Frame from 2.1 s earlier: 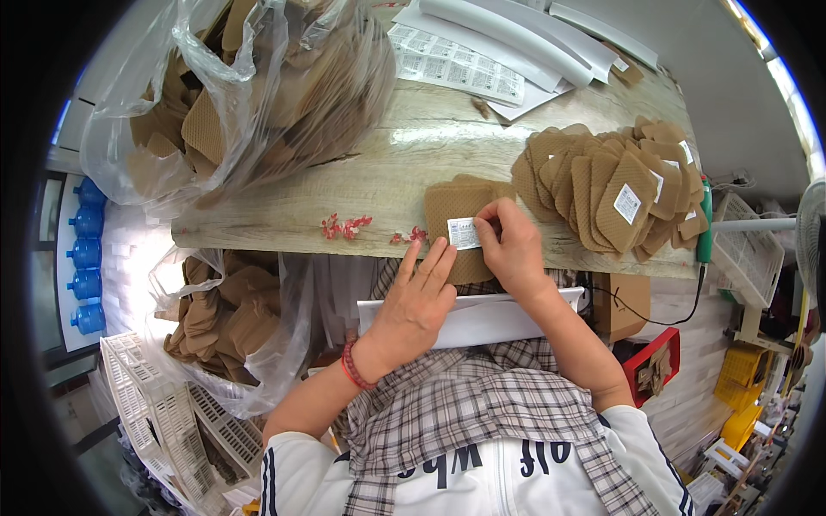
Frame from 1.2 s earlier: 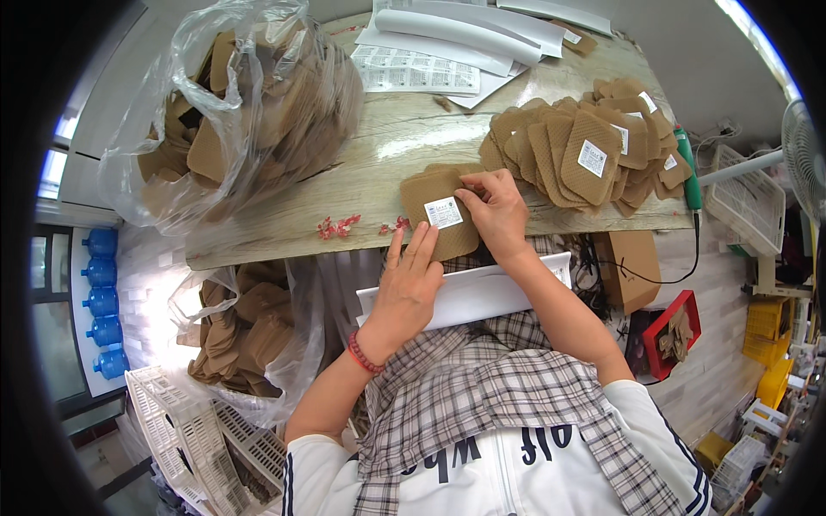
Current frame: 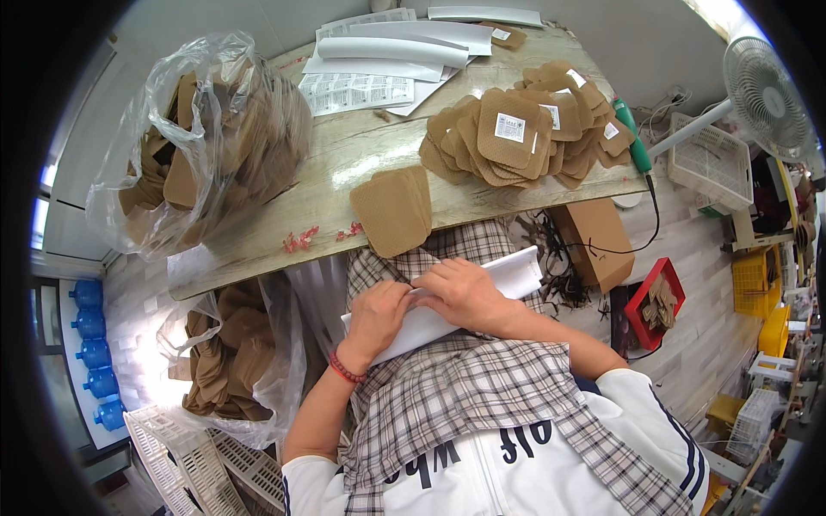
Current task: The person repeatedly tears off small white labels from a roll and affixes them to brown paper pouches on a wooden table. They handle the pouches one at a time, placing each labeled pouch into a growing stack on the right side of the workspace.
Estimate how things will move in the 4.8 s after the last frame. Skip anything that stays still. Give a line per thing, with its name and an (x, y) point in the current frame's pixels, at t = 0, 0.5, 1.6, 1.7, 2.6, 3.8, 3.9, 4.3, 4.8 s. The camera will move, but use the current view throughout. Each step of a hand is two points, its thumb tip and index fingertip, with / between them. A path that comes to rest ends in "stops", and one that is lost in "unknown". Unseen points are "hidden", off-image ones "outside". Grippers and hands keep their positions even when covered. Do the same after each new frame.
small white label: hidden hidden (385, 321) (394, 314) (403, 216) stops
left hand: (411, 299)/(407, 294) (378, 316)/(379, 308) (381, 301)/(381, 306) (382, 299)/(383, 306) (382, 278)/(383, 279) (386, 276)/(384, 276) stops
right hand: (430, 293)/(423, 283) (430, 306)/(424, 294) (415, 313)/(405, 309) (415, 325)/(407, 321) (407, 203)/(409, 206) (406, 205)/(410, 205) (406, 205)/(410, 205) (405, 207)/(411, 206) (421, 195)/(413, 175)

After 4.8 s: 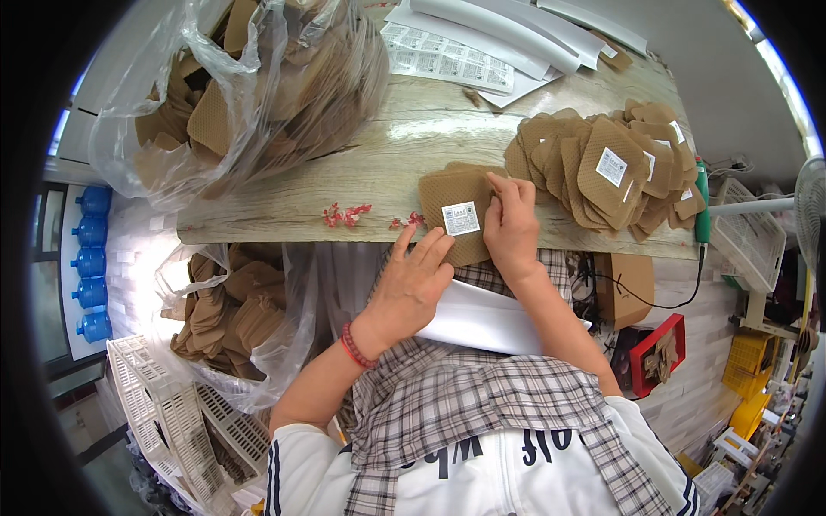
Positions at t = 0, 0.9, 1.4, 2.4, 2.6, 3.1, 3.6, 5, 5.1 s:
brown paper pouch: (458, 219) (464, 204) (608, 164) (614, 178) stops
small white label: (461, 218) (467, 204) (612, 165) (616, 178) stops
small white label: hidden hidden hidden (405, 318) (408, 320) (417, 322) (408, 318) (430, 316) (428, 319)
left hand: (435, 277)/(439, 278) (435, 277)/(431, 277) (423, 288)/(422, 287) (390, 303)/(395, 310) (393, 305)/(395, 317) (406, 323)/(412, 311) (402, 303)/(402, 303) (417, 290)/(417, 290) (415, 289)/(417, 289)
right hand: (493, 199)/(492, 175) (490, 185)/(493, 182) (652, 168)/(669, 153) (429, 324)/(422, 311) (427, 325)/(423, 311) (433, 309)/(437, 306) (429, 316)/(429, 306) (443, 338)/(440, 338) (447, 336)/(445, 336)

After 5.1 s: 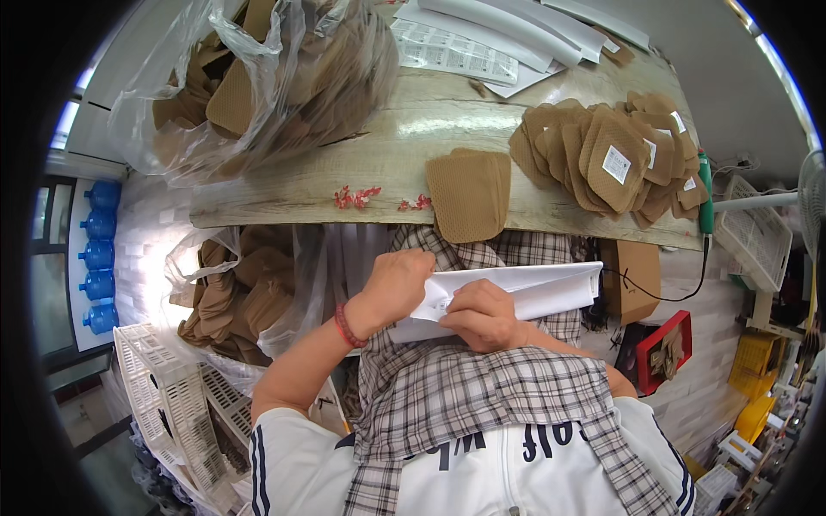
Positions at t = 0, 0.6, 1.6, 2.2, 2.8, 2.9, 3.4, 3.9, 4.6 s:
brown paper pouch: (465, 197) (464, 199) (466, 200) (463, 199) (465, 190) (475, 185) (605, 162) stops
white label backing sheet: (496, 295) (495, 292) (495, 292) (495, 292) (495, 292) (495, 292) (483, 292) (459, 307) (467, 322)
small white label: (435, 301) (472, 197) (470, 202) (466, 200) (466, 190) (475, 184) (607, 162) stops
left hand: (422, 272)/(424, 273) (435, 261)/(441, 256) (440, 256)/(446, 253) (442, 258)/(445, 254) (444, 251)/(442, 251) (444, 255)/(442, 253) (410, 265)/(412, 259) (386, 282)/(389, 278) (401, 305)/(410, 286)
right hand: (453, 317)/(451, 316) (483, 187)/(487, 188) (481, 188)/(486, 187) (485, 186)/(490, 159) (490, 174)/(496, 170) (501, 170)/(506, 164) (600, 207)/(614, 191) (515, 308)/(513, 290) (519, 342)/(521, 320)

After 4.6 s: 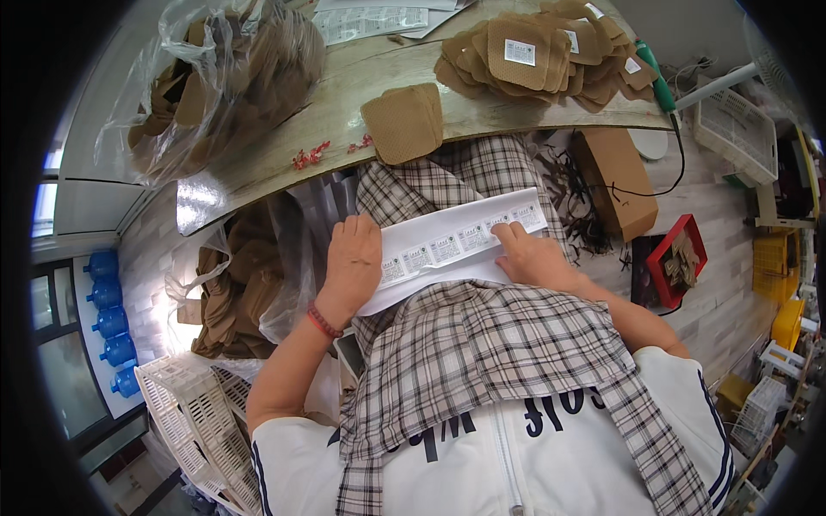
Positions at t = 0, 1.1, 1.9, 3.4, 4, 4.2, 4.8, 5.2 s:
white label backing sheet: (447, 249) (424, 250) (431, 233) (415, 251) (399, 254) (392, 254) (383, 256) (378, 254)
small white label: hidden hidden hidden hidden (444, 190) (436, 192) (436, 192) (463, 172)
left hand: (375, 245)/(379, 225) (381, 259)/(388, 227) (377, 244)/(380, 211) (359, 241)/(358, 239) (416, 207)/(415, 204) (413, 206)/(411, 202) (411, 202)/(411, 203) (421, 207)/(419, 209)
right hand: (504, 256)/(499, 232) (487, 204)/(476, 191) (501, 179)/(488, 166) (467, 198)/(470, 187) (460, 187)/(455, 175) (455, 182)/(452, 174) (458, 199)/(450, 191) (483, 156)/(485, 155)

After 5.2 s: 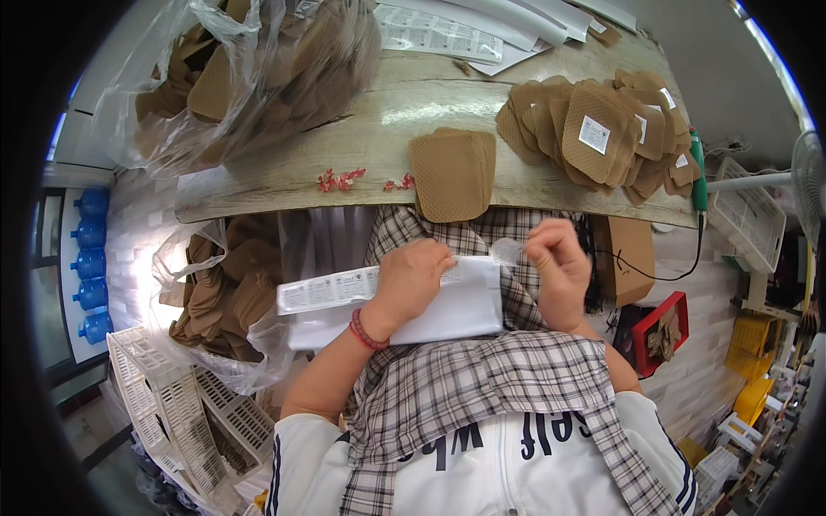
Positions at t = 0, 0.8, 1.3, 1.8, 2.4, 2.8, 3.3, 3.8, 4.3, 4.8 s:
brown paper pouch: (449, 177) (449, 176) (451, 177) (452, 178) (451, 177) (449, 175) (450, 173) (447, 172) (473, 158) (598, 126)
brown paper pouch: hidden hidden hidden hidden hidden hidden hidden hidden (433, 166) (452, 181)
white label backing sheet: (394, 303) (381, 275) (381, 275) (381, 275) (381, 275) (381, 275) (381, 275) (381, 275) (381, 275) (404, 282)
small white label: (506, 252) (461, 172) (457, 171) (455, 177) (453, 175) (451, 173) (450, 171) (447, 171) (473, 157) (600, 124)
left hand: (447, 265)/(445, 265) (446, 246)/(450, 243) (448, 240)/(448, 239) (448, 240)/(449, 237) (448, 241)/(445, 240) (449, 238)/(444, 240) (452, 237)/(445, 237) (452, 237)/(446, 237) (455, 236)/(449, 233) (470, 238)/(462, 239)
right hand: (530, 241)/(534, 241) (471, 162)/(474, 162) (470, 163)/(473, 161) (465, 163)/(471, 162) (481, 163)/(470, 138) (473, 160)/(474, 146) (469, 161)/(479, 159) (467, 162)/(472, 160) (480, 150)/(488, 143) (520, 205)/(525, 185)

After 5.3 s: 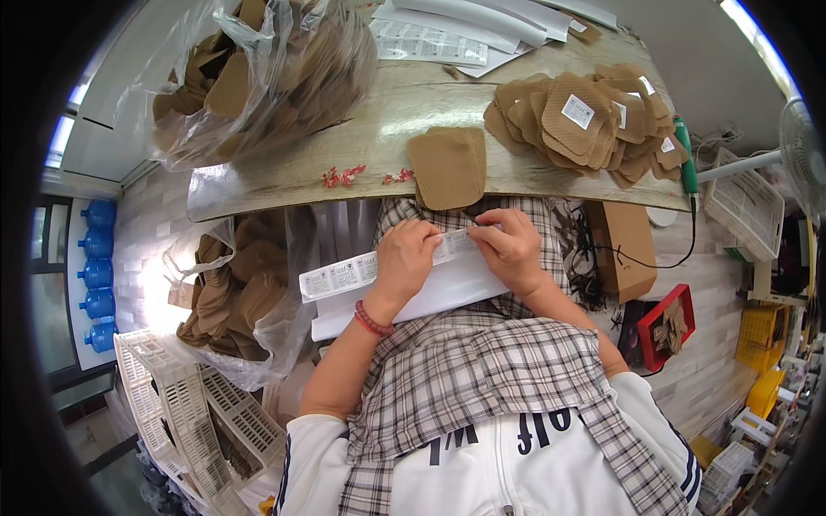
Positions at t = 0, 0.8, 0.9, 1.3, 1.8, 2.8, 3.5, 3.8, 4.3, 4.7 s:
brown paper pouch: (445, 172) (446, 168) (447, 171) (447, 172) (449, 174) (449, 175) (444, 168) (460, 156) (580, 110) (587, 117)
white label backing sheet: (407, 280) (394, 252) (394, 252) (394, 252) (394, 252) (394, 252) (394, 252) (394, 252) (433, 260) (427, 272)
small white label: (457, 241) (460, 163) (457, 167) (457, 174) (454, 172) (451, 176) (445, 166) (460, 154) (585, 109) (588, 116)
left hand: (437, 237)/(434, 236) (439, 226)/(440, 226) (441, 226)/(439, 227) (441, 227)/(441, 226) (439, 222)/(441, 221) (440, 227)/(443, 223) (444, 219)/(443, 217) (441, 217)/(441, 215) (465, 216)/(462, 216) (444, 235)/(442, 231)
right hand: (480, 235)/(476, 231) (469, 152)/(470, 155) (465, 155)/(467, 157) (463, 159)/(465, 161) (462, 161)/(466, 160) (469, 155)/(469, 133) (455, 156)/(462, 144) (460, 143)/(471, 134) (574, 117)/(591, 93) (481, 229)/(481, 222)

